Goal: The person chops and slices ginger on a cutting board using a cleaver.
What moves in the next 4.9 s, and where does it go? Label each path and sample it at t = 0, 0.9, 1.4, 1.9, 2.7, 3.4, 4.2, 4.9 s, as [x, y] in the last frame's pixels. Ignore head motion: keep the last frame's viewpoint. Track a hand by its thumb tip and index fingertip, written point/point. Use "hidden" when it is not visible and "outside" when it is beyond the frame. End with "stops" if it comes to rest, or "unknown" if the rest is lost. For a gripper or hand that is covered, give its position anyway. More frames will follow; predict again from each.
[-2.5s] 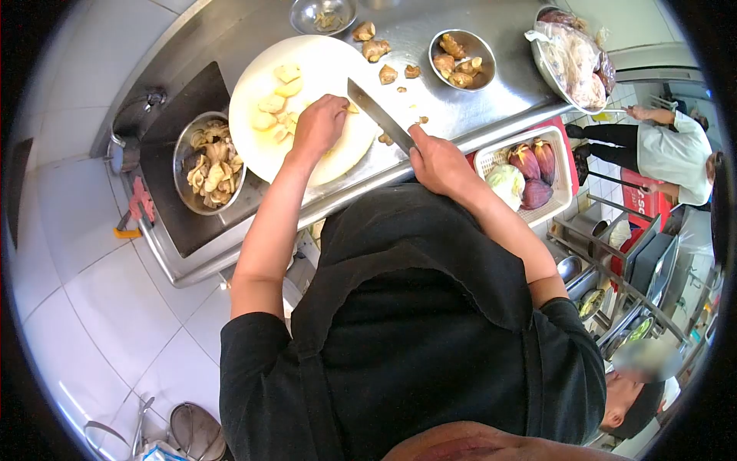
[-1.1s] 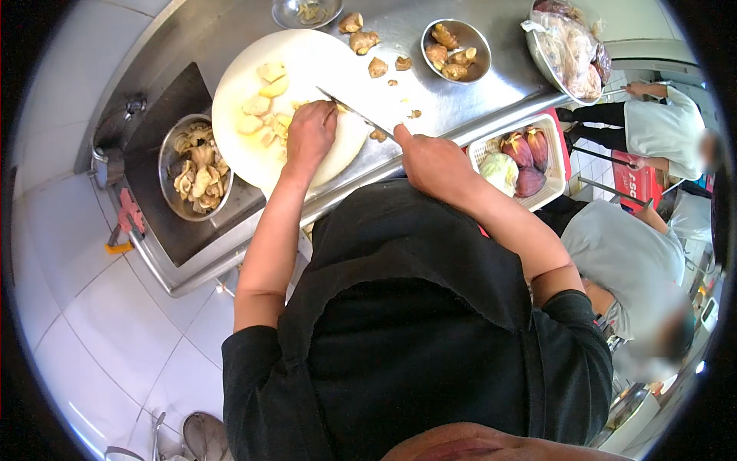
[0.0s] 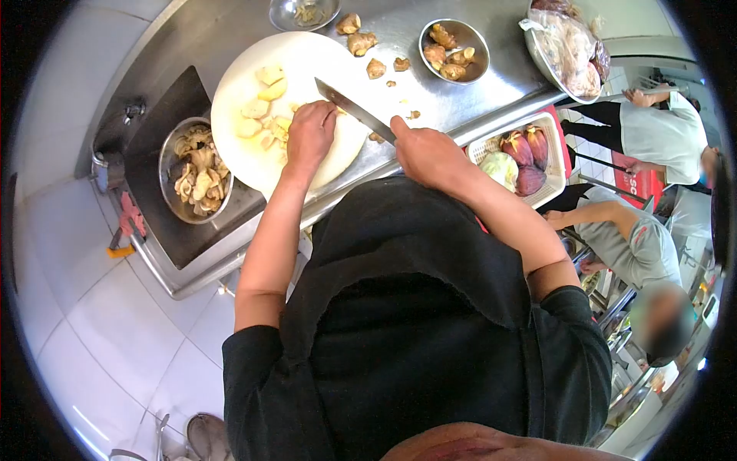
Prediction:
cleaver with wooden handle: [358, 112] [348, 105] [366, 99] [366, 102] [353, 103] [345, 103] [382, 98] [361, 110]
right hand: [402, 142]/[404, 132] [389, 134]/[391, 124] [402, 134]/[406, 121] [406, 137]/[409, 126] [402, 134]/[397, 122] [392, 134]/[389, 125] [416, 132]/[423, 121] [403, 144]/[404, 134]

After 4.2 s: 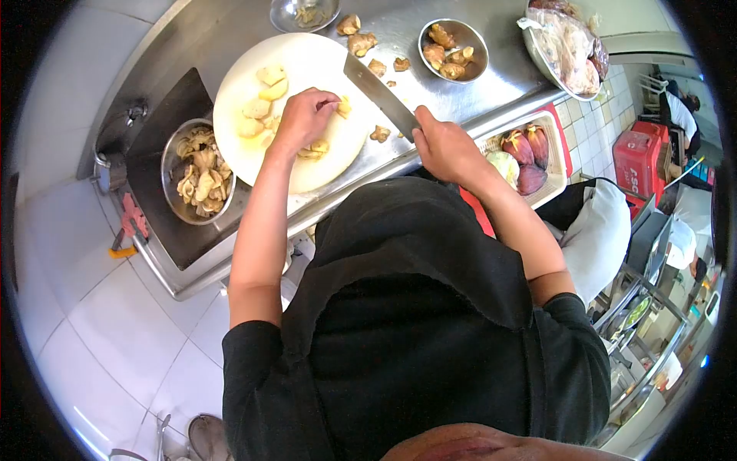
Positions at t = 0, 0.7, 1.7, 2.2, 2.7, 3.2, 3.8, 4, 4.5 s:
cleaver with wooden handle: [382, 97] [361, 109] [351, 106] [353, 114] [348, 111] [362, 128] [356, 120] [356, 116] [358, 114]
bunch of cut ginger: hidden hidden hidden hidden hidden [310, 124] [308, 113] [328, 115] [330, 118]
left hand: [335, 102]/[337, 98] [342, 107]/[340, 100] [335, 111]/[335, 107] [338, 112]/[337, 107] [335, 115]/[337, 109] [316, 150]/[311, 135] [304, 111]/[303, 99] [321, 118]/[320, 104] [319, 121]/[321, 106]
right hand: [416, 130]/[423, 119] [404, 142]/[405, 132] [395, 140]/[394, 128] [396, 145]/[395, 136] [391, 140]/[391, 129] [400, 154]/[404, 144] [388, 149]/[395, 139] [389, 142]/[395, 133] [389, 136]/[394, 128]

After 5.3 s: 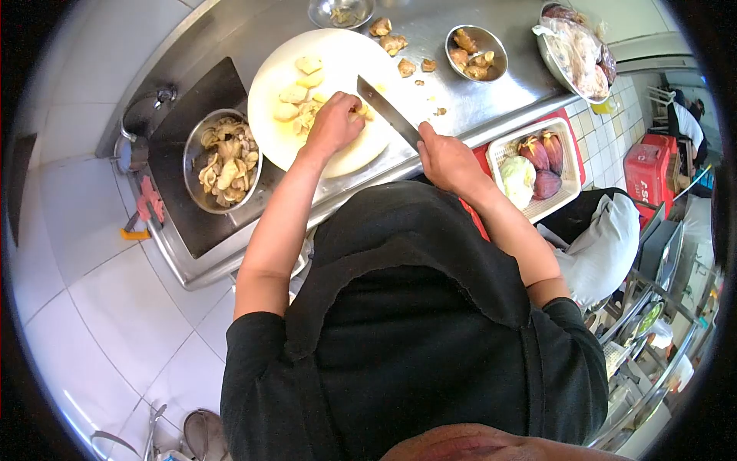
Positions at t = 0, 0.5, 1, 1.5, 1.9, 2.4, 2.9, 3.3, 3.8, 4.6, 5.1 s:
cleaver with wooden handle: [390, 113] [387, 119] [384, 115] [379, 110] [380, 119] [382, 118] [375, 114] [382, 111] [395, 111] [384, 108] [375, 96]
right hand: [423, 143]/[426, 133] [432, 153]/[426, 135] [425, 145]/[423, 135] [420, 142]/[417, 130] [421, 152]/[418, 140] [423, 152]/[421, 141] [417, 141]/[413, 132] [412, 139]/[419, 131] [427, 139]/[430, 131] [422, 137]/[419, 130] [411, 124]/[414, 117]

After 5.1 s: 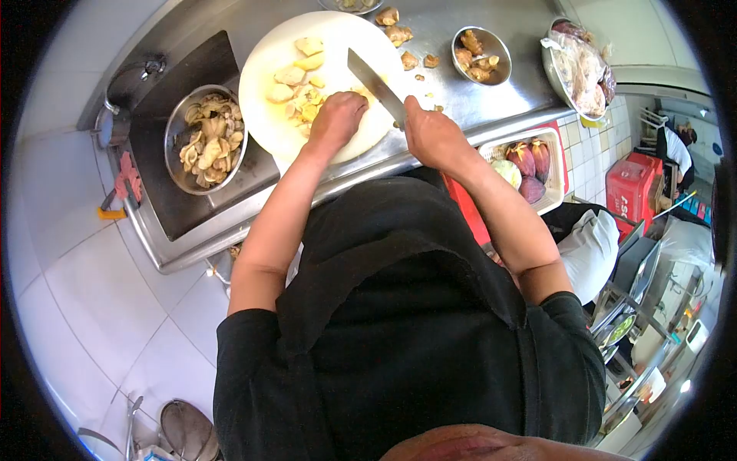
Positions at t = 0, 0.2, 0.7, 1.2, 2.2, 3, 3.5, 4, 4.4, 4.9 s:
cleaver with wooden handle: [378, 86] [379, 97] [374, 95] [374, 102] [367, 103] [371, 109] [389, 102] [382, 105] [379, 103] [375, 92]
bunch of cut ginger: [365, 97] [360, 100] [359, 104] [336, 107] [341, 110] [332, 121] [341, 110] [336, 116] [331, 116] [328, 116]
left hand: [367, 105]/[365, 101] [366, 104]/[364, 100] [362, 102]/[363, 97] [347, 98]/[350, 98] [350, 99]/[350, 97] [338, 106]/[339, 103] [344, 104]/[351, 102] [347, 97]/[350, 91] [349, 95]/[352, 93] [343, 103]/[343, 92]
right hand: [412, 120]/[416, 113] [417, 130]/[417, 122] [407, 122]/[412, 114] [415, 132]/[415, 124] [404, 134]/[403, 124] [407, 137]/[411, 129] [419, 134]/[426, 126] [415, 133]/[421, 125] [413, 131]/[418, 123] [411, 121]/[417, 114]

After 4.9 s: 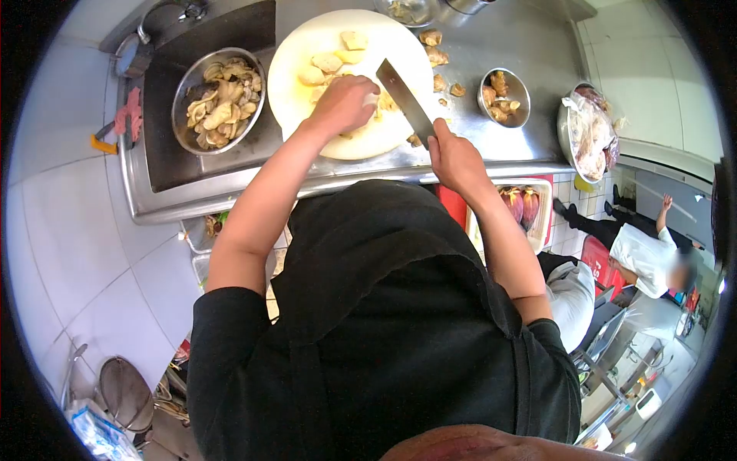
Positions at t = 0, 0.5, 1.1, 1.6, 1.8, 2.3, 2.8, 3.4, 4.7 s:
cleaver with wooden handle: [407, 101] [408, 116] [419, 125] [427, 125] [425, 134] [449, 122] [422, 131] [411, 124] [414, 116]
bunch of cut ginger: [385, 104] [395, 111] [395, 111] [410, 104] [407, 103] [405, 104] [391, 117] [391, 123] [403, 104]
left hand: [372, 103]/[374, 94] [355, 112]/[356, 98] [357, 90]/[358, 84] [408, 106]/[399, 101] [400, 104]/[394, 102] [391, 105]/[393, 101] [385, 126]/[385, 121] [389, 125]/[386, 121] [402, 82]/[387, 64]
right hand: [432, 138]/[439, 133] [431, 149]/[437, 143] [458, 155]/[464, 142] [453, 149]/[457, 134] [459, 157]/[461, 142] [480, 164]/[481, 154] [457, 162]/[462, 155] [445, 149]/[450, 142] [421, 134]/[421, 138]

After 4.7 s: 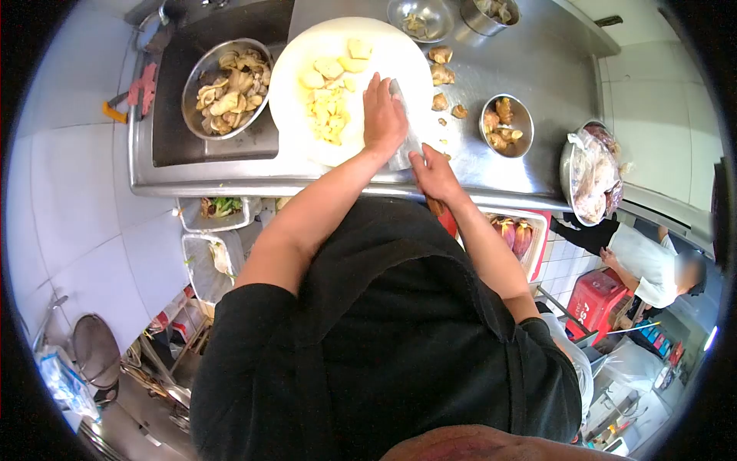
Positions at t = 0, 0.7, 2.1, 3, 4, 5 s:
cleaver with wooden handle: [407, 133] [497, 62] [412, 137] [408, 132] [404, 136] [414, 131]
bunch of cut ginger: [400, 119] [419, 26] stops
left hand: [399, 96]/[387, 77] outside [387, 121]/[388, 117] stops
right hand: [411, 151]/[412, 156] [499, 90]/[494, 96] [428, 179]/[434, 177] [425, 175]/[431, 173] [423, 176]/[429, 173] [430, 171]/[439, 168]

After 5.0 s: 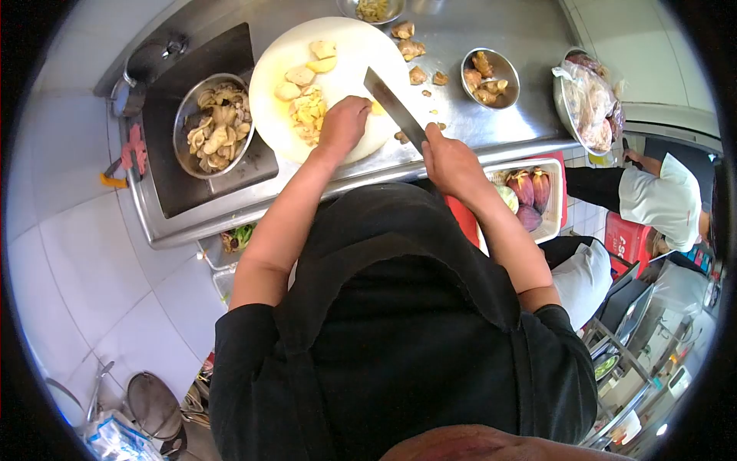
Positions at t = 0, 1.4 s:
cleaver with wooden handle: [397, 109] [416, 118]
right hand: [425, 143]/[433, 137] [443, 155]/[448, 153]

